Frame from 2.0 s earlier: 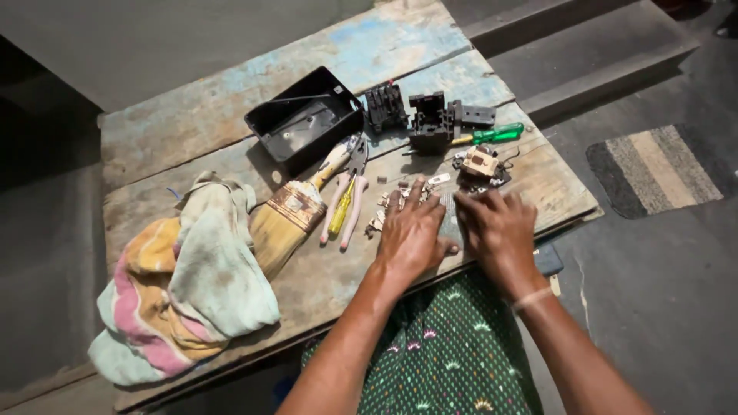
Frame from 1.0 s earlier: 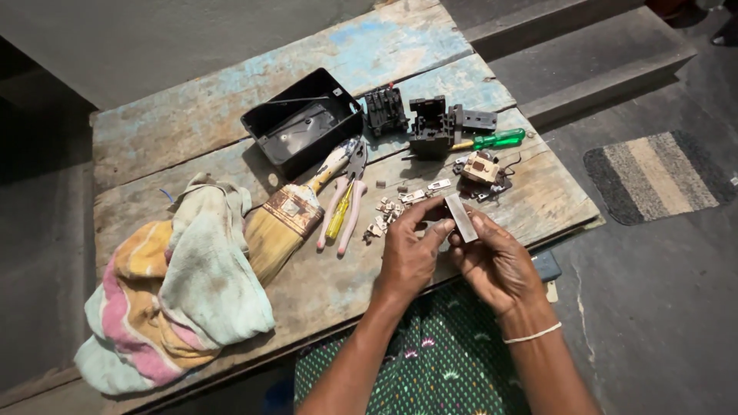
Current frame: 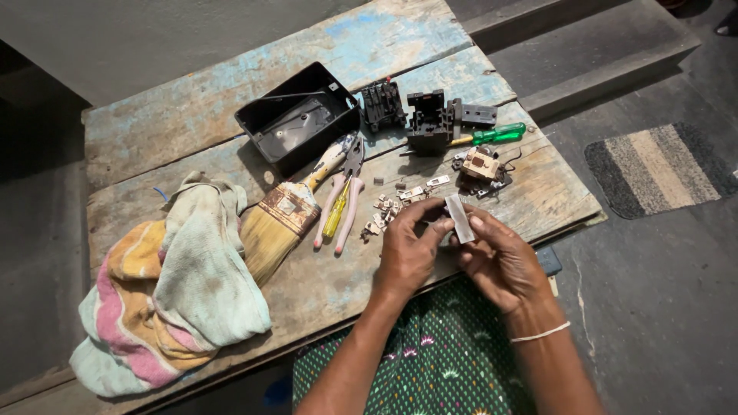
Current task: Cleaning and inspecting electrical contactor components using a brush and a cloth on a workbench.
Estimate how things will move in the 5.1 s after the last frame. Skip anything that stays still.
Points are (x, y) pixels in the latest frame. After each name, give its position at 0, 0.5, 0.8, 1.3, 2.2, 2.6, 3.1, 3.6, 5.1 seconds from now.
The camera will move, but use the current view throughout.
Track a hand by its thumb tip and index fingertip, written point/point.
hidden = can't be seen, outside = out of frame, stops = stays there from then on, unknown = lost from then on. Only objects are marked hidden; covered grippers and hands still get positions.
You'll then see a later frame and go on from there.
small rusty E-shaped iron core: (459, 218) (468, 223) (457, 211) (463, 220) (464, 231) (473, 217) (426, 216) (403, 224) (365, 231)
left hand: (451, 223)/(444, 201) (456, 258)/(439, 208) (457, 259)/(438, 209) (455, 257)/(439, 211) (457, 255)/(442, 214) (444, 240)/(441, 204) (421, 231)/(413, 197) (391, 221)/(398, 200) (320, 221)/(359, 202)
right hand: (475, 220)/(457, 205) (468, 237)/(473, 214) (456, 219)/(453, 198) (461, 229)/(460, 210) (463, 244)/(462, 223) (480, 224)/(477, 209) (443, 222)/(429, 206) (420, 232)/(416, 207) (408, 208)/(401, 201)

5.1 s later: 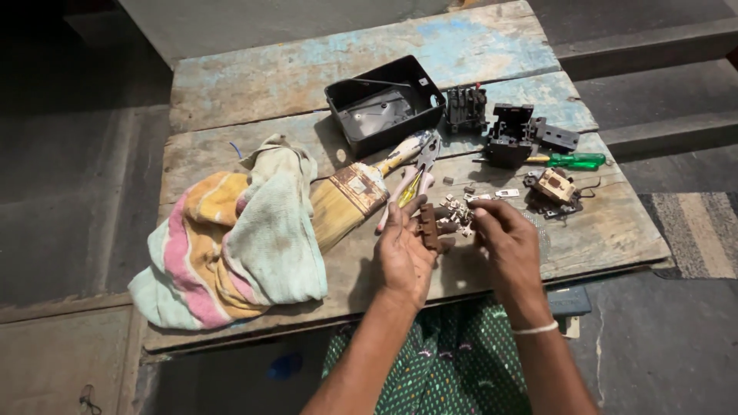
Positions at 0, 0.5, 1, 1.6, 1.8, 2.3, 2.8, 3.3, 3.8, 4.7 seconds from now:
small rusty E-shaped iron core: (429, 226) (379, 224) (353, 225) (347, 235) (345, 232) (340, 222) (352, 219) (363, 216) (372, 214) (387, 223)
pale green towel with pink and orange stripes: (234, 237) (234, 237) (234, 237) (234, 237) (234, 237) (255, 231) (265, 233) (265, 229) (273, 229) (274, 231)
left hand: (389, 206)/(426, 197) (354, 206)/(388, 198) (333, 219)/(341, 206) (322, 218)/(354, 205) (319, 235)/(346, 217) (302, 213)/(332, 181) (361, 209)/(367, 187) (368, 212)/(368, 190) (356, 208)/(364, 182) (380, 212)/(385, 193)
right hand: (477, 213)/(469, 205) (361, 199)/(341, 163) (349, 190)/(384, 163) (330, 191)/(341, 188) (302, 210)/(330, 213) (395, 149)/(374, 157) (379, 221)/(382, 196) (387, 243)/(386, 229) (419, 192)/(423, 184) (390, 200)/(394, 189)

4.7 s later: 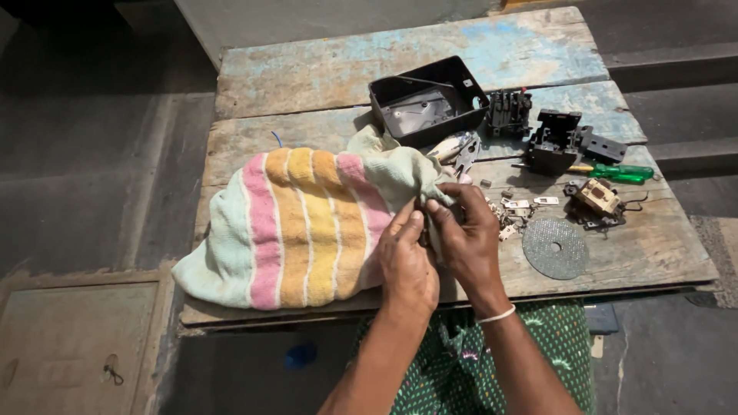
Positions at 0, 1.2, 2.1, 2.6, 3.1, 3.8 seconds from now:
small rusty E-shaped iron core: (423, 225) (429, 215) (435, 219) (428, 219) (431, 219) (424, 210)
right hand: (431, 202)/(436, 192) (458, 208)/(457, 199) (450, 205)/(452, 199) (437, 217)/(440, 213) (453, 212)/(454, 205) (439, 240)/(445, 231)

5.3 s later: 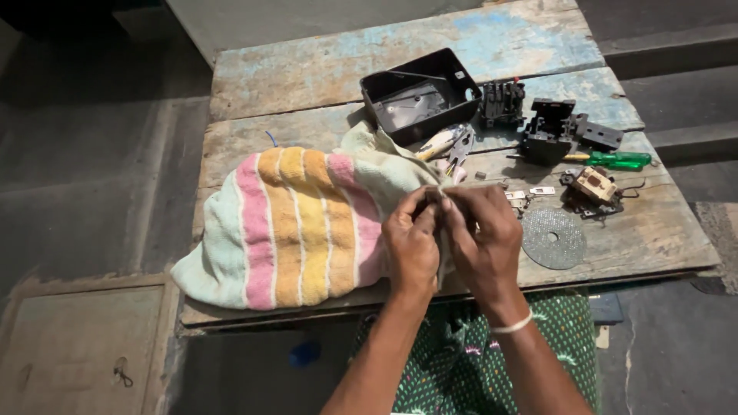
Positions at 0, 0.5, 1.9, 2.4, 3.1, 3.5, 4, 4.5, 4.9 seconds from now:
small rusty E-shaped iron core: (432, 203) (423, 204) (428, 201) (448, 213) (436, 204) (439, 214) (422, 205) (417, 205) (413, 198)
left hand: (435, 204)/(439, 188) (430, 203)/(429, 190) (423, 204)/(405, 186) (440, 224)/(445, 202) (432, 208)/(430, 191) (435, 214)/(429, 202) (421, 206)/(414, 196) (415, 208)/(415, 195) (412, 204)/(414, 191)
right hand: (447, 204)/(448, 189) (443, 227)/(446, 214) (461, 208)/(459, 198) (467, 190)/(464, 200) (484, 184)/(471, 179) (453, 222)/(454, 221) (440, 248)/(442, 244) (432, 248)/(431, 233) (427, 223)/(427, 203)

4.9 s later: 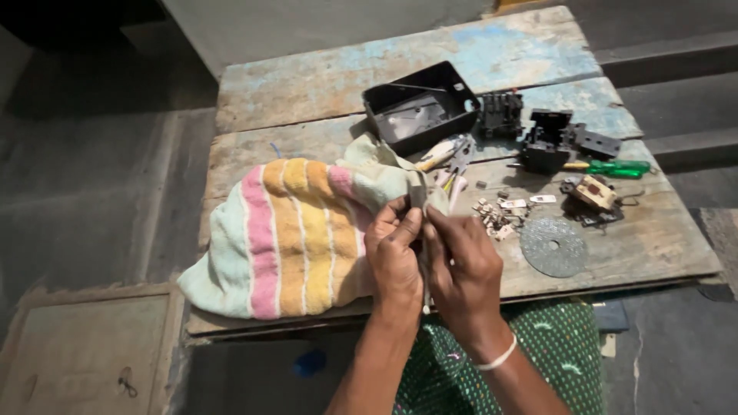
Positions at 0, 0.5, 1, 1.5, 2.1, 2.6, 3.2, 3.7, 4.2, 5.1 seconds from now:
small rusty E-shaped iron core: (416, 203) (415, 195) (409, 208) (425, 215) (436, 221) (441, 222) (440, 223) (441, 216) (442, 225) (444, 238)
pale green towel with pink and orange stripes: (311, 233) (314, 231) (315, 231) (315, 234) (322, 232) (325, 231) (324, 230) (331, 228) (324, 230) (324, 233)
left hand: (415, 209)/(417, 196) (415, 211)/(414, 199) (410, 208)/(399, 188) (430, 215)/(409, 196) (439, 221)/(427, 207) (443, 221)/(433, 207) (447, 222)/(440, 208) (446, 226)/(439, 199) (447, 230)/(448, 206) (431, 208)/(445, 209)
right hand: (430, 228)/(430, 208) (431, 229)/(431, 205) (459, 229)/(450, 215) (462, 214)/(458, 211) (475, 209)/(461, 208) (473, 202)/(455, 207) (470, 216)/(459, 216) (501, 220)/(487, 213) (465, 228)/(461, 228) (471, 223)/(460, 233)

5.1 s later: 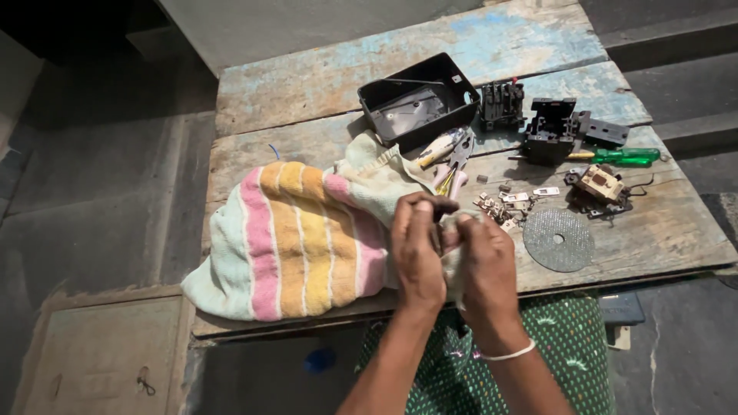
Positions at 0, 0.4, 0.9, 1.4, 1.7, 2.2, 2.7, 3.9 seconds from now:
small rusty E-shaped iron core: (438, 234) (425, 232) (434, 224) (442, 217) (446, 213) (459, 209) (461, 217) (471, 218)
left hand: (424, 204)/(438, 204) (409, 206)/(426, 200) (402, 205)/(423, 180) (432, 197)/(446, 169) (448, 208)/(449, 187) (458, 204)/(462, 186) (464, 207)/(468, 195) (472, 201)/(470, 186)
right hand: (465, 217)/(454, 228) (452, 232)/(446, 207) (488, 230)/(478, 220) (442, 228)/(433, 214) (469, 218)/(470, 204) (498, 214)/(499, 202) (474, 222)/(478, 208) (508, 202)/(512, 209)

